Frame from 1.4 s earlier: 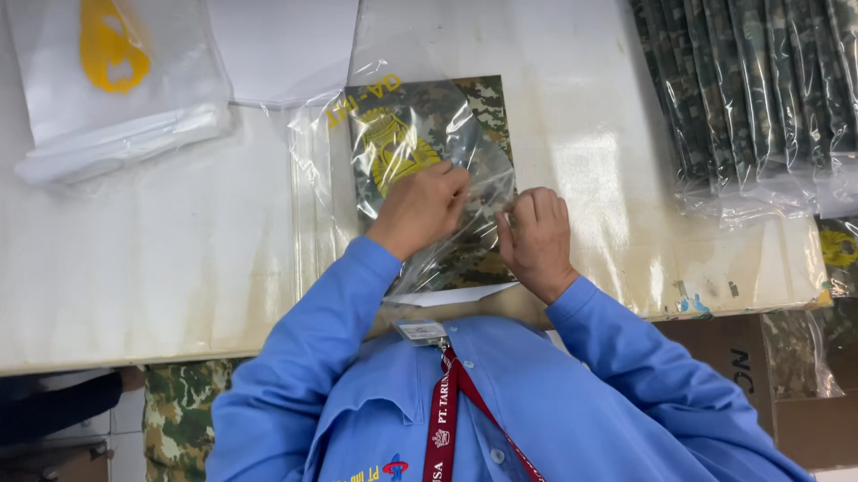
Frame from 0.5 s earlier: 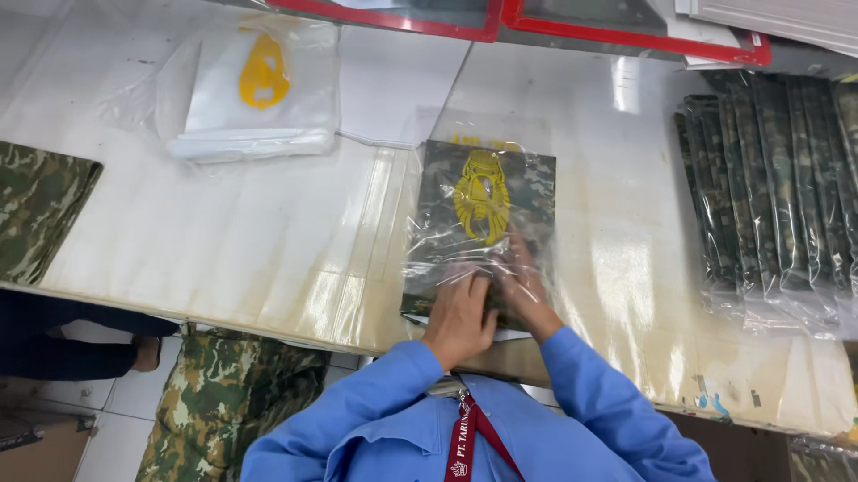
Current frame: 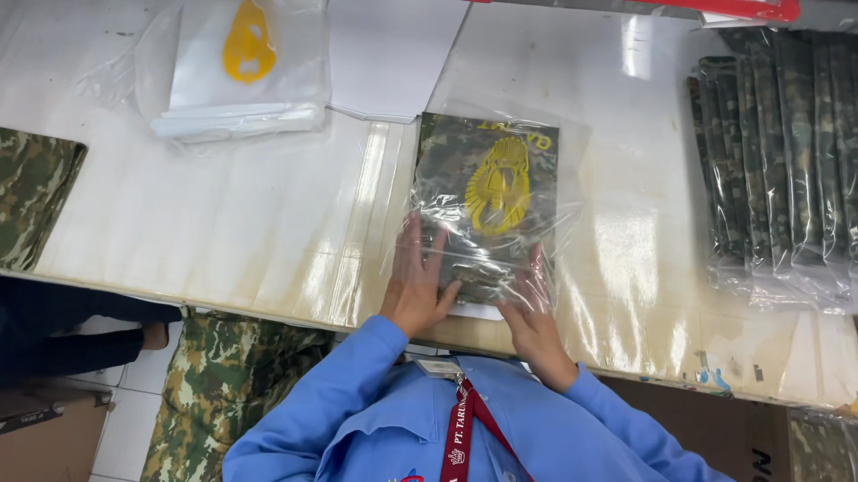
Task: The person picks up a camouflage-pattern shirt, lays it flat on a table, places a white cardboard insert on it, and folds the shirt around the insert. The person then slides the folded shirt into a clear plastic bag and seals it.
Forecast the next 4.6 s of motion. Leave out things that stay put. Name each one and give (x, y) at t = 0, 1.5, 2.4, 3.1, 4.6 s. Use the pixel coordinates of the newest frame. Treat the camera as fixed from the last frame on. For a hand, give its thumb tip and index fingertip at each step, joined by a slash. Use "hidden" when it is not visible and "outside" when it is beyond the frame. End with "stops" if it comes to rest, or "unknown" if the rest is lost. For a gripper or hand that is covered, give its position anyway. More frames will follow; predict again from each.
clear plastic bag with yellow emblem: (493, 204) (504, 245) (421, 72) (406, 124) (403, 127)
folded camouflage shirt: (485, 212) (503, 259) (512, 281) (512, 281) (501, 237)
left hand: (457, 281)/(443, 225) (462, 364)/(482, 337) (442, 196)/(411, 144) (493, 287)/(486, 234) (497, 135)/(498, 142)
right hand: (497, 293)/(518, 253) (559, 358)/(547, 347) (485, 166)/(493, 112) (512, 212)/(495, 167) (526, 180)/(518, 165)

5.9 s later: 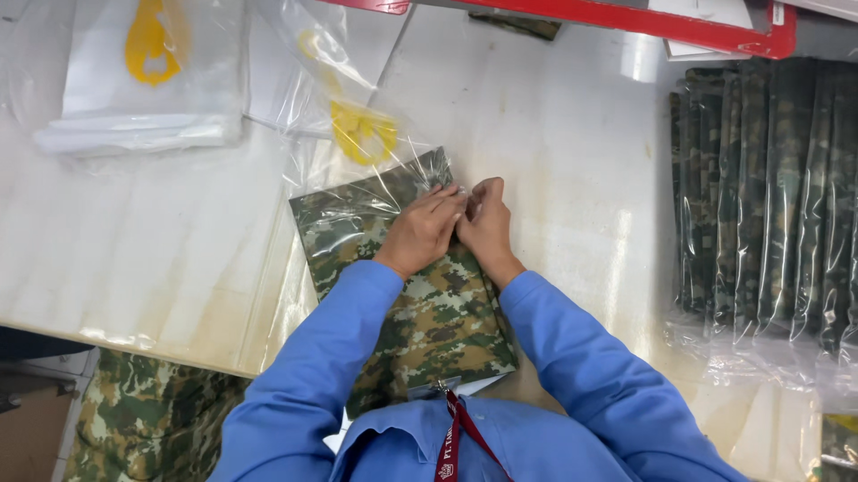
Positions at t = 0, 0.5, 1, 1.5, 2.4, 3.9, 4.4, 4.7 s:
clear plastic bag with yellow emblem: (365, 141) (382, 140) (432, 313) (451, 317) (467, 296) (389, 314) (412, 332) (433, 347)
folded camouflage shirt: (409, 281) (411, 301) (432, 337) (457, 330) (473, 294) (372, 312) (398, 327) (432, 339)
left hand: (460, 214)/(463, 208) (313, 263)/(311, 268) (358, 458)/(359, 464) (372, 454)/(365, 464) (415, 398)/(415, 357) (327, 453)/(341, 372) (333, 480)/(356, 401) outside/(391, 435)
right hand: (463, 208)/(476, 194) (483, 221)/(478, 217) (536, 427)/(538, 435) (558, 448)/(561, 450) (567, 371)/(567, 365) (433, 410)/(402, 393) (484, 481)/(440, 476) (473, 441)/(477, 433)

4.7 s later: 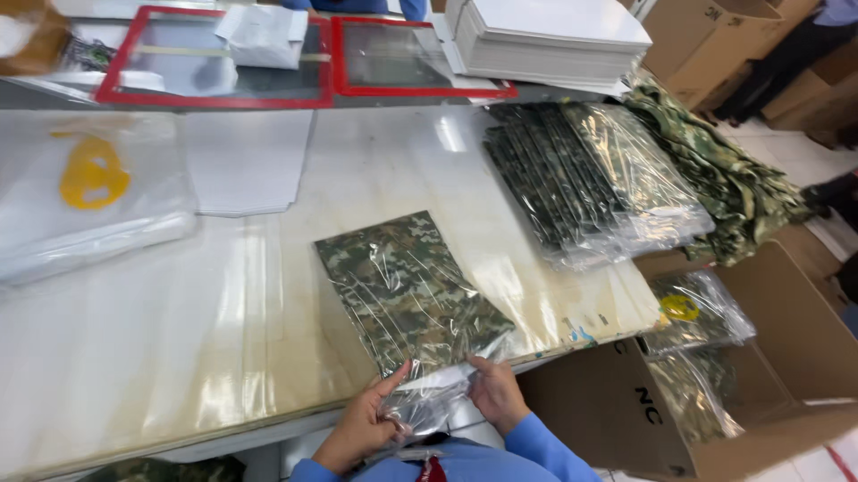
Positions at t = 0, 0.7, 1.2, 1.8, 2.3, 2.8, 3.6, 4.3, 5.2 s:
clear plastic bag with yellow emblem: (409, 315) (664, 219) (644, 177) (633, 166) stops
folded camouflage shirt: (409, 295) (668, 206) (642, 168) (631, 157) stops
camouflage T-shirt: (168, 471) (168, 471) (168, 471) (168, 471) (168, 471) (168, 471) (168, 471) outside outside
left hand: (402, 430)/(410, 361) (403, 331)/(390, 308) (416, 315)/(396, 298) (414, 316)/(395, 299) (408, 326)/(396, 306) (387, 377)/(390, 376) outside outside outside
right hand: (466, 355)/(466, 350) (724, 267)/(749, 266) (701, 212)/(711, 210) (721, 193)/(741, 213) (646, 200)/(708, 184) (421, 319)/(413, 309) (269, 410)/(260, 393) (271, 404)/(265, 386) outside

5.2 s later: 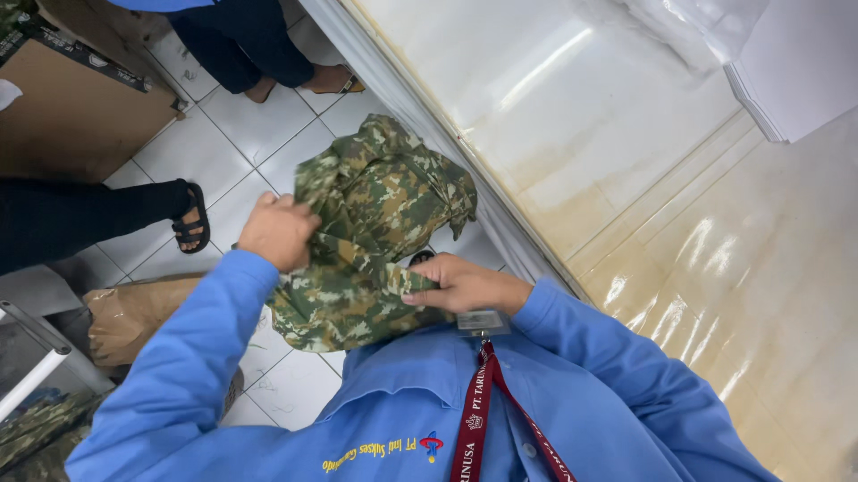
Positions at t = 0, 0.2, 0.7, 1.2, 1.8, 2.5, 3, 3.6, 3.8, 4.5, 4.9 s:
camouflage T-shirt: (351, 261) (331, 271) (170, 337) (445, 257) (765, 327) (691, 285) (660, 293) (612, 286) (616, 297) (723, 288) (808, 281)
left hand: (304, 239)/(305, 228) (263, 210)/(270, 201) (168, 437)/(163, 420) (425, 80)/(418, 106) outside (684, 242)/(681, 197) (642, 173)/(687, 128) (635, 180)/(632, 160) (657, 182)/(649, 174) unknown
right hand: (402, 290)/(419, 305) (400, 328)/(430, 332) (406, 330)/(397, 325) (830, 409)/outside outside (857, 390)/outside (804, 412)/(848, 415) (809, 374)/(828, 383) outside unknown

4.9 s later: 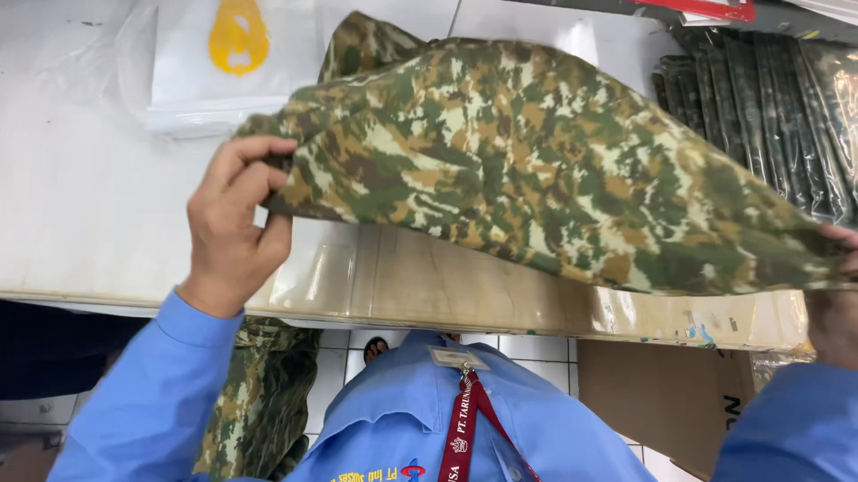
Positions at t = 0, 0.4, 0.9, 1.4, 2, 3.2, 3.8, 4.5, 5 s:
camouflage T-shirt: (523, 167) (488, 210) (489, 215) (489, 226) (475, 226) stops
left hand: (268, 198)/(282, 192) (343, 300)/(337, 286) (350, 279)/(357, 255) (326, 391)/(335, 385) (343, 273)/(313, 242) (355, 165)/(312, 141) (351, 153)/(329, 127) (348, 151)/(323, 121) (347, 150)/(323, 121)
right hand: (788, 283)/(812, 275) (695, 329)/(697, 315) (567, 270)/(585, 251) (566, 269)/(585, 251) (578, 275)/(603, 253) (609, 152)/(641, 135) (376, 54)/(368, 50) (314, 76)/(320, 32) (320, 73)/(323, 43)

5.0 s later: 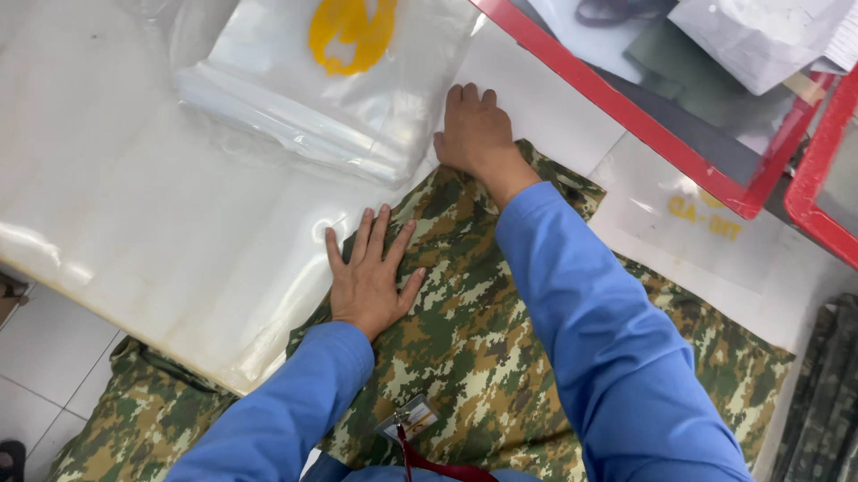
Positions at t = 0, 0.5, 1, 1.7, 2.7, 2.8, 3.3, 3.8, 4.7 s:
white cardboard insert: (550, 107) (532, 108) (536, 105) (595, 172) (507, 415) (507, 428) (496, 420) (484, 408) (454, 350)
left hand: (423, 269)/(413, 219) (423, 269)/(413, 223) (426, 270)/(416, 222) (425, 276)/(415, 232) outside/(436, 430) outside/(430, 433) (368, 446)/(439, 424) (393, 447)/(414, 426) (249, 428)/(252, 398)
right hand: (440, 131)/(463, 94) (627, 165)/(629, 133) (639, 116)/(639, 115) (666, 232)/(673, 232) outside outside outside outside/(562, 465) (533, 422)/(543, 415)

